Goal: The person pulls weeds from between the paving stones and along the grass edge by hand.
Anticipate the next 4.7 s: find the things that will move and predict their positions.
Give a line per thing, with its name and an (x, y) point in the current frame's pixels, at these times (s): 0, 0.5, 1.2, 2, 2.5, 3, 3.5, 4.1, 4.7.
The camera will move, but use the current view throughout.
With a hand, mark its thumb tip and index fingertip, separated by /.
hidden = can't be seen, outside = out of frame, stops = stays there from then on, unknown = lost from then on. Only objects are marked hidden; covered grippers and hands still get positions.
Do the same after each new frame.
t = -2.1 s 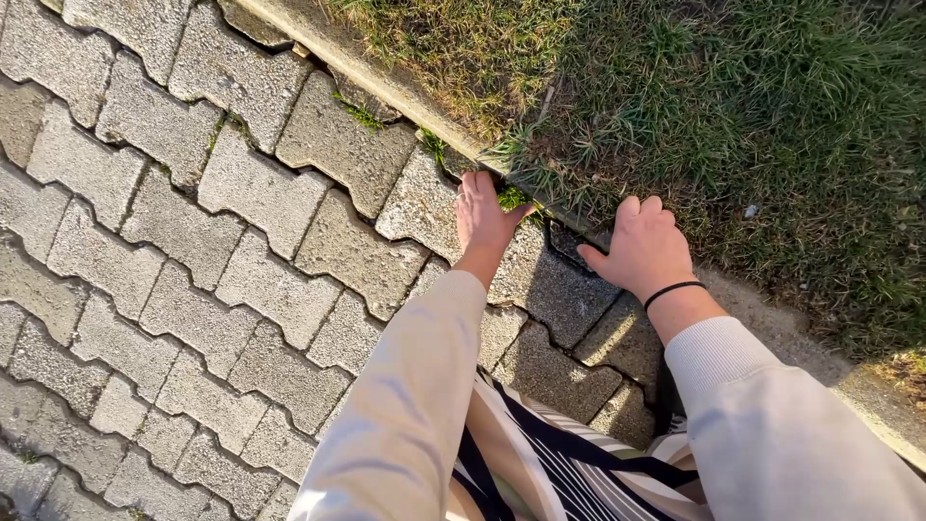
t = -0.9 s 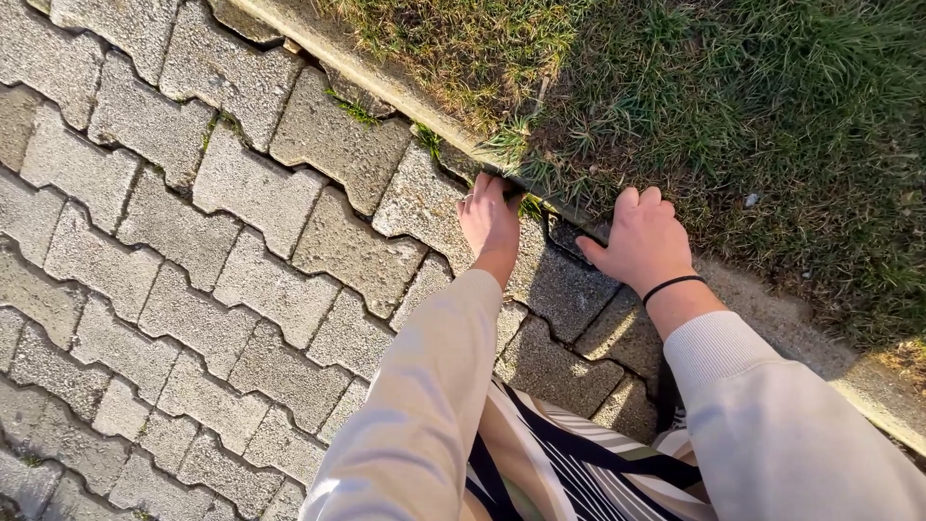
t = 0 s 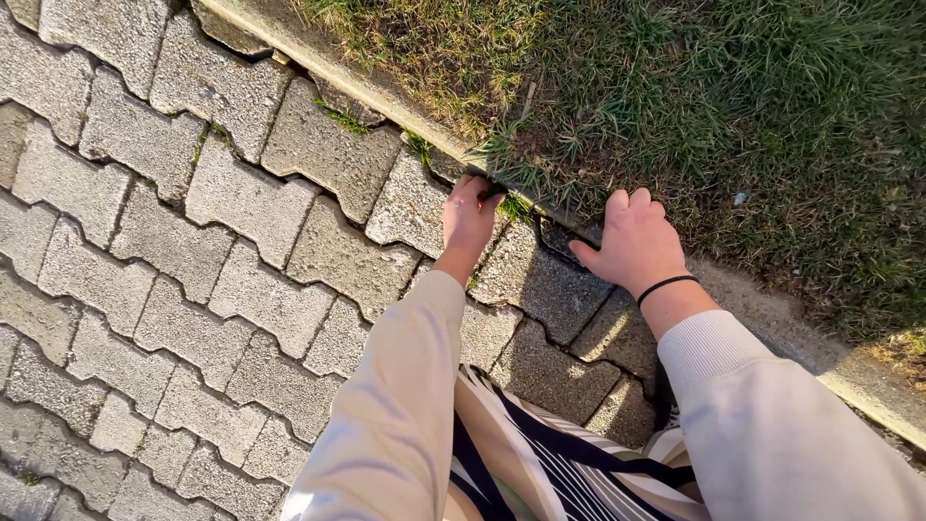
left hand: (504, 197)/(493, 195) (501, 198)/(489, 193) (502, 199)/(487, 194) (502, 203)/(489, 203) (496, 199)/(493, 208) (460, 174)/(453, 185) (495, 203)/(478, 191) (519, 212)/(499, 205) (512, 204)/(497, 204)

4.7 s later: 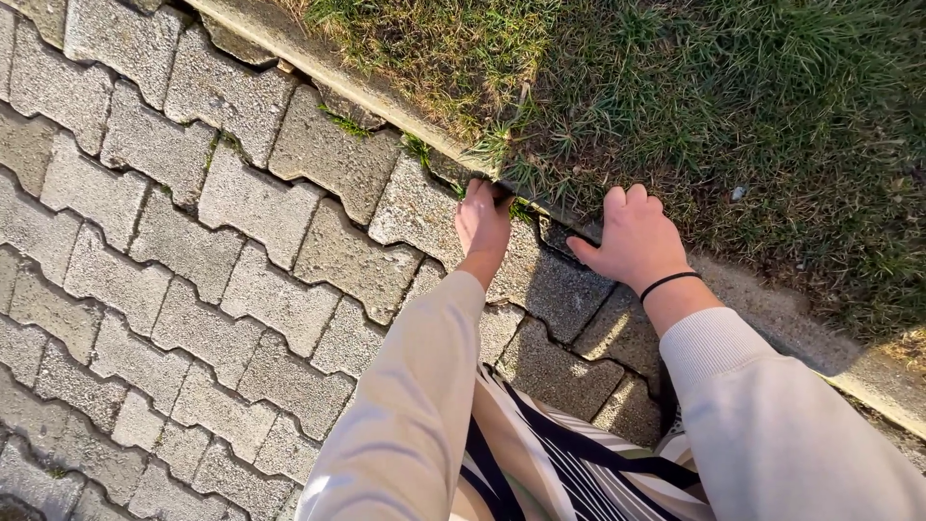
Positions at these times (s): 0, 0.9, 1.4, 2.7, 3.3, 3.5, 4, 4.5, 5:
left hand: (517, 200)/(502, 200) (513, 158)/(503, 176) (519, 227)/(530, 223) (513, 207)/(497, 197) (509, 212)/(502, 211) (522, 210)/(508, 208) (507, 194)/(504, 204) (415, 80)/(429, 78) (472, 198)/(457, 194)

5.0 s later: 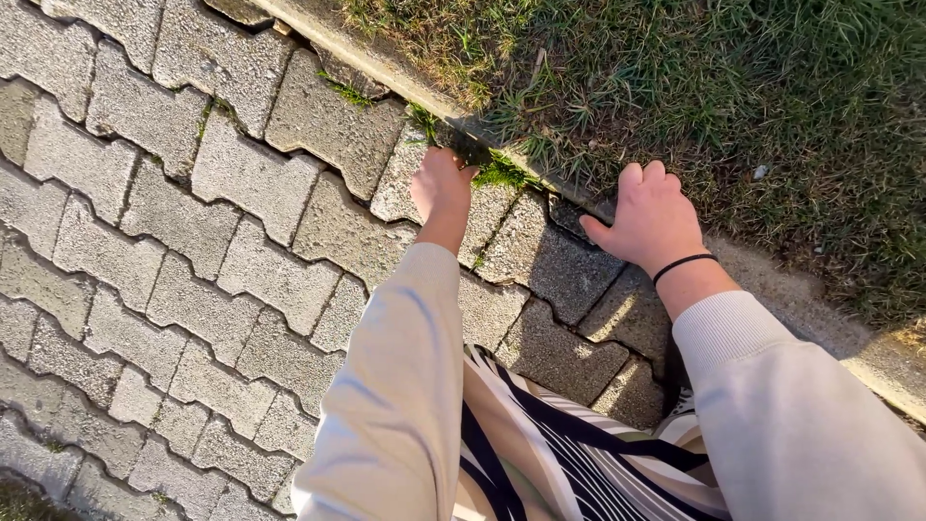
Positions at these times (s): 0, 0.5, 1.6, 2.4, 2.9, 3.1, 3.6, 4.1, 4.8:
left hand: (476, 176)/(461, 172) (474, 176)/(467, 174) (482, 181)/(474, 185) (450, 169)/(455, 187) (485, 105)/(453, 143) (502, 205)/(467, 160) (493, 184)/(483, 178) (511, 177)/(499, 187) (511, 178)/(499, 188)

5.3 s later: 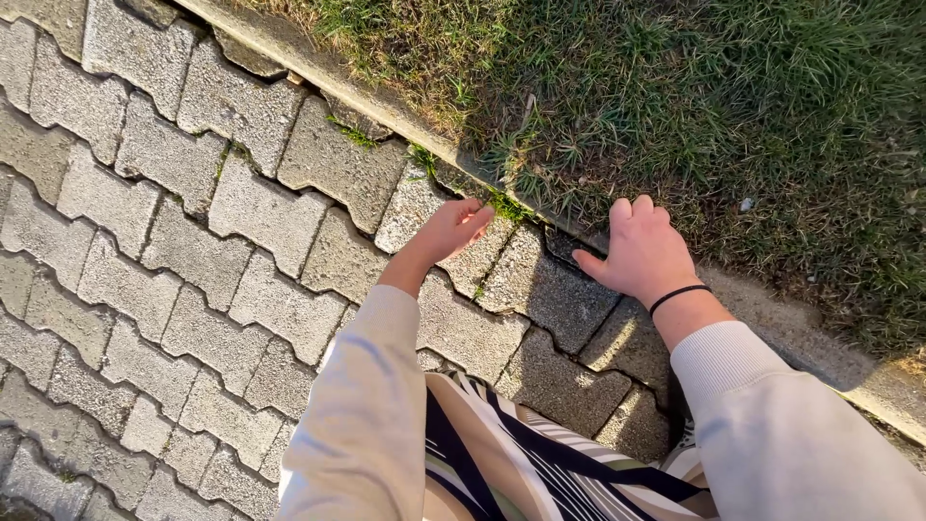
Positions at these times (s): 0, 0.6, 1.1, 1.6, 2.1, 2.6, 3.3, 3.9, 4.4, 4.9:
left hand: (494, 210)/(483, 233) (490, 209)/(467, 193) (513, 198)/(496, 200) (494, 210)/(490, 209) (503, 212)/(491, 223) (509, 211)/(502, 223) (508, 209)/(500, 221) (510, 212)/(504, 225) (511, 212)/(504, 222) (516, 262)/(511, 272)

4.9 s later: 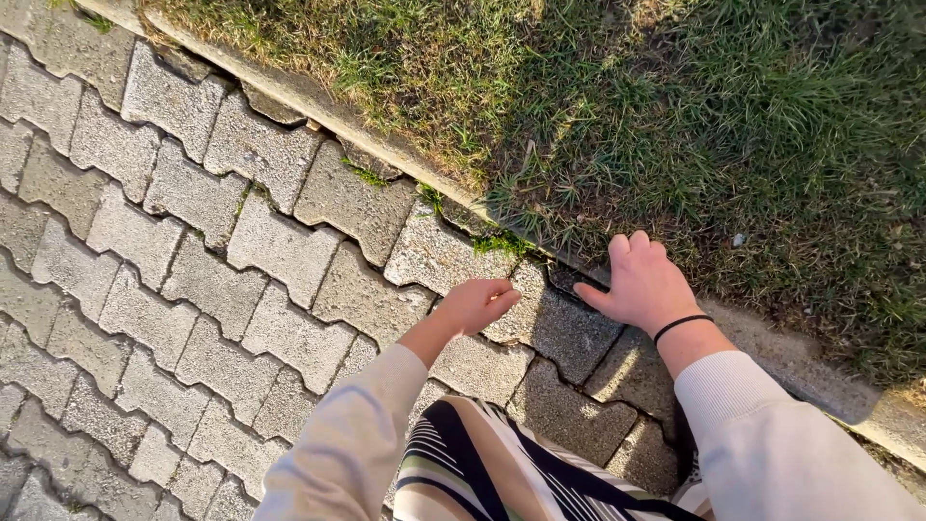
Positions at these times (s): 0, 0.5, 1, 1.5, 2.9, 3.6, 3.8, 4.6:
thin green weed blade: hidden hidden hidden hidden hidden (500, 240) (498, 238) (637, 117)
left hand: (521, 295)/(516, 305) (477, 166)/(456, 212) (493, 255)/(466, 257) (480, 249)/(471, 262) (512, 253)/(471, 237) (503, 244)/(494, 248) (503, 243)/(499, 253) (506, 125)/(486, 81)

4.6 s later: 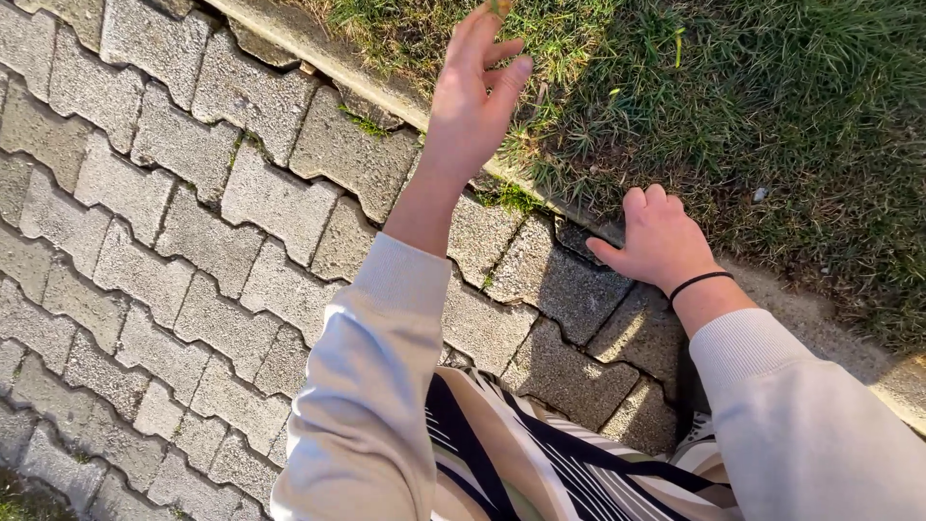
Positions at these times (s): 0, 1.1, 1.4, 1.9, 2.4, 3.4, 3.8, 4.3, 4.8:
left hand: (527, 56)/(506, 3) (523, 206)/(514, 219) (510, 200)/(507, 209) (522, 60)/(525, 31) (494, 299)/(492, 274) (481, 282)/(490, 272) (497, 140)/(490, 101) (452, 174)/(437, 153) (435, 146)/(430, 145)

